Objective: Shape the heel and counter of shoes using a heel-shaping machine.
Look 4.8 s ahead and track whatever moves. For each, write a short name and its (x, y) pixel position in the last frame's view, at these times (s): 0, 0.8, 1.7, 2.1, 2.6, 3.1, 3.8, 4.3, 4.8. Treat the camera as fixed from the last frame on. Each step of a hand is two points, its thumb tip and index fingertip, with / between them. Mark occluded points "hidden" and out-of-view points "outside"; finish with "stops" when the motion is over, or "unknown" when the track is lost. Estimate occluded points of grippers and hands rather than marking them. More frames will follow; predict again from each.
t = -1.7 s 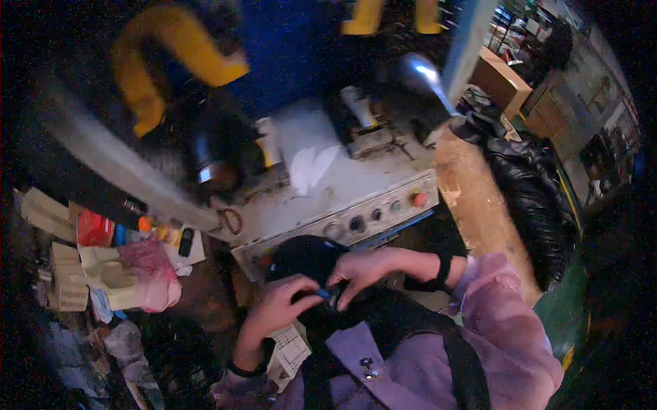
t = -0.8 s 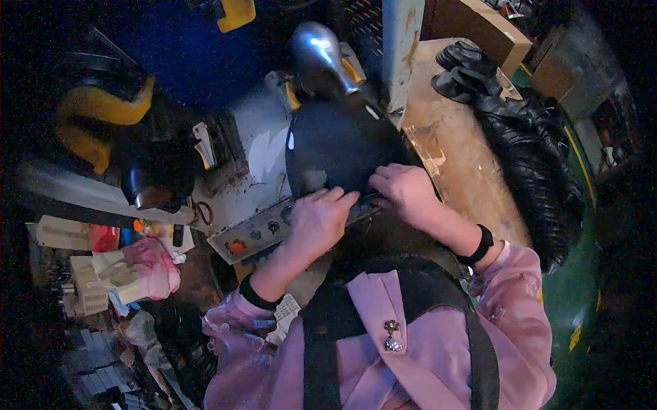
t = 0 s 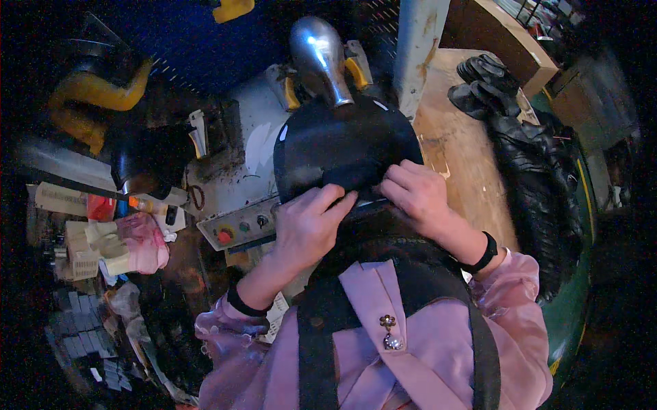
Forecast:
black leather shoe upper: (346, 152) (334, 89) (323, 85) (311, 85) (308, 86) (309, 78) (309, 92) (308, 96) (321, 107)
left hand: (336, 215)/(352, 196) (264, 31)/(270, 23) outside (281, 7)/(272, 7) (284, 15)/outside (287, 15)/outside (290, 16)/(278, 0) (298, 11)/outside (274, 25)/(285, 7)
right hand: (389, 203)/(387, 191) (330, 4)/(326, 3) outside (324, 14)/outside (336, 13)/outside (327, 15)/outside (329, 15)/outside (337, 23)/(319, 3) (347, 18)/(330, 6)

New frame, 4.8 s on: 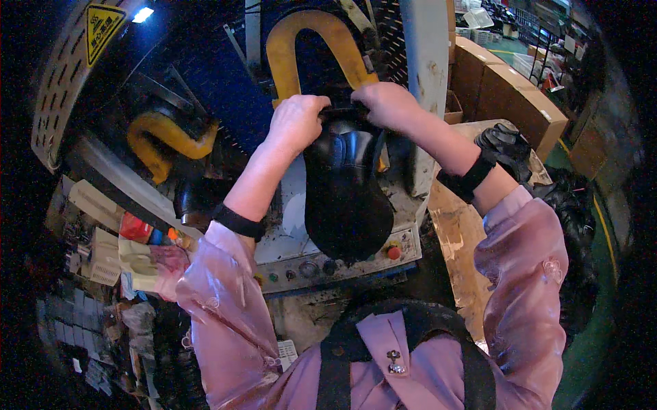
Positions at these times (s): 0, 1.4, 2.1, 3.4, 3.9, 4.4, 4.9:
black leather shoe upper: (347, 184) (366, 199) (364, 155) (376, 148) (373, 159) (384, 165) (390, 167)
left hand: (316, 118)/(324, 103) (342, 132)/(339, 112) (341, 198)/(342, 165) (351, 174)/(368, 144) (349, 125)/(361, 119) (359, 142)/(364, 133) (290, 208)/(311, 202)
right hand: (369, 114)/(357, 103) (408, 213)/(386, 211) (376, 189)/(379, 184) (375, 186)/(383, 179) (375, 190)/(386, 182) (376, 194)/(388, 184) (369, 181)/(384, 170)

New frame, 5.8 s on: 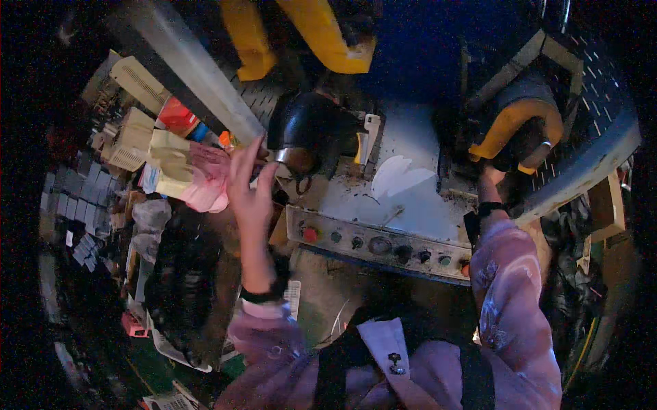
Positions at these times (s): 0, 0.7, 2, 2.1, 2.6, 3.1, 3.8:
black leather shoe upper: (310, 131) (309, 174) (516, 275) stops
left hand: (268, 163)/(259, 142) (270, 197)/(266, 181) (479, 321)/(489, 316) (471, 323)/(481, 318) (324, 314)/(325, 305) (180, 257)/(179, 251) (189, 273)/(184, 264)
right hand: (488, 152)/(498, 151) (450, 231)/(443, 223) (488, 360)/(485, 355) (487, 359)/(483, 354) (429, 311)/(426, 306) (294, 286)/(293, 282) (199, 264)/(206, 262)

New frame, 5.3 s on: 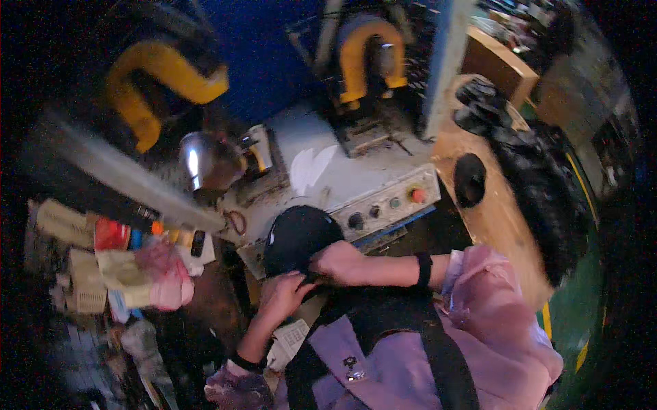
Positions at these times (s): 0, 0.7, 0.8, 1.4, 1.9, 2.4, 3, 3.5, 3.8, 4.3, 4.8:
black leather shoe upper: (303, 242) (222, 193) (207, 167) (194, 173) (211, 190) (213, 201) (212, 182) (215, 177) (218, 178) (224, 188) (233, 187)
left hand: (314, 287)/(303, 280) (175, 187)/(179, 179) (156, 146)/(164, 138) (145, 147)/(154, 138) (166, 177)/(161, 158) (160, 157)/(153, 140) (174, 154)/(168, 137) (173, 144)/(170, 126) (173, 130)/(172, 116) (181, 133)/(188, 119) (181, 154)/(200, 115)
right hand: (320, 281)/(319, 269) (225, 149)/(224, 153) (211, 107)/(208, 114) (198, 114)/(207, 105) (196, 149)/(182, 131) (190, 143)/(179, 128) (206, 145)/(192, 118) (204, 130)/(189, 114) (211, 111)/(198, 100) (226, 114)/(220, 111) (232, 117)/(230, 113)

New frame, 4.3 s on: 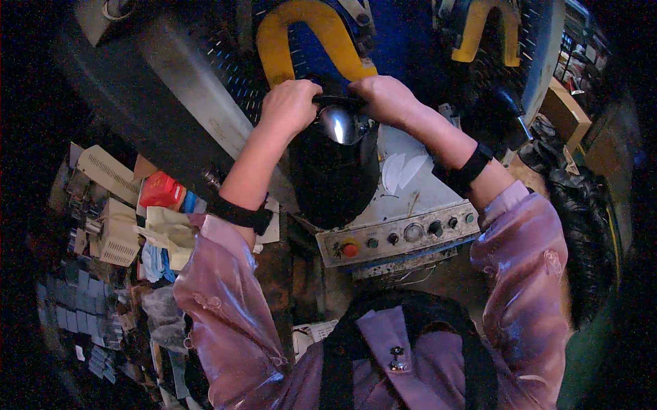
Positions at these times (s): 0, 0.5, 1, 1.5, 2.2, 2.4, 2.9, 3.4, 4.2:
black leather shoe upper: (334, 169) (344, 170) (340, 167) (344, 167) (336, 173) (338, 177) (347, 174) (349, 172) (361, 165)
left hand: (309, 103)/(318, 93) (307, 123)/(335, 92) (304, 108)/(320, 91) (306, 113)/(324, 90) (300, 119)/(335, 93) (301, 124)/(334, 95) (303, 147)/(330, 108) (345, 97)/(354, 111) (345, 119)/(357, 121)
right hand: (360, 99)/(352, 95) (364, 104)/(360, 100) (357, 103)/(353, 89) (349, 96)/(348, 95) (396, 141)/(381, 154) (378, 198)/(363, 203) (379, 184)/(370, 190) (381, 176)/(370, 181) (369, 161)/(359, 166)

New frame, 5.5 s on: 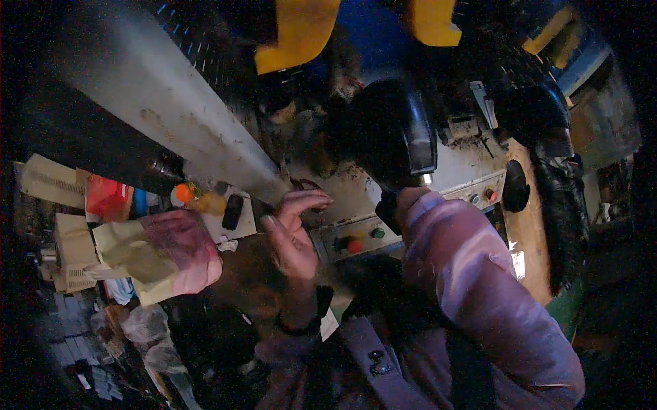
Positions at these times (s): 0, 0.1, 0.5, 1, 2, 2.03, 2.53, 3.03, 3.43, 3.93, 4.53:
black leather shoe upper: (536, 113) (536, 113) (536, 113) (536, 113) (536, 113) (536, 113) (554, 151) (557, 228) (570, 207) (581, 210) (579, 187)
black leather shoe upper: (388, 131) (392, 129) (400, 130) (372, 83) hidden hidden hidden hidden hidden hidden hidden
left hand: (262, 222)/(319, 200) (262, 220)/(318, 201) (267, 211)/(317, 199) (256, 232)/(302, 220) (467, 210)/(465, 206) (483, 199)/(481, 192) (543, 165)/(554, 149) (551, 218)/(555, 207) (564, 201)/(565, 202) (559, 199)/(555, 213) (540, 192)/(544, 198)
right hand: (379, 125)/(371, 129) (379, 125)/(371, 128) (377, 123)/(370, 126) (370, 117)/(364, 119) (410, 161)/(397, 159) (425, 169)/(413, 168) (543, 200)/(535, 194) (572, 229)/(565, 221) (577, 228)/(576, 226) (596, 222)/(596, 215) (606, 209)/(608, 200)

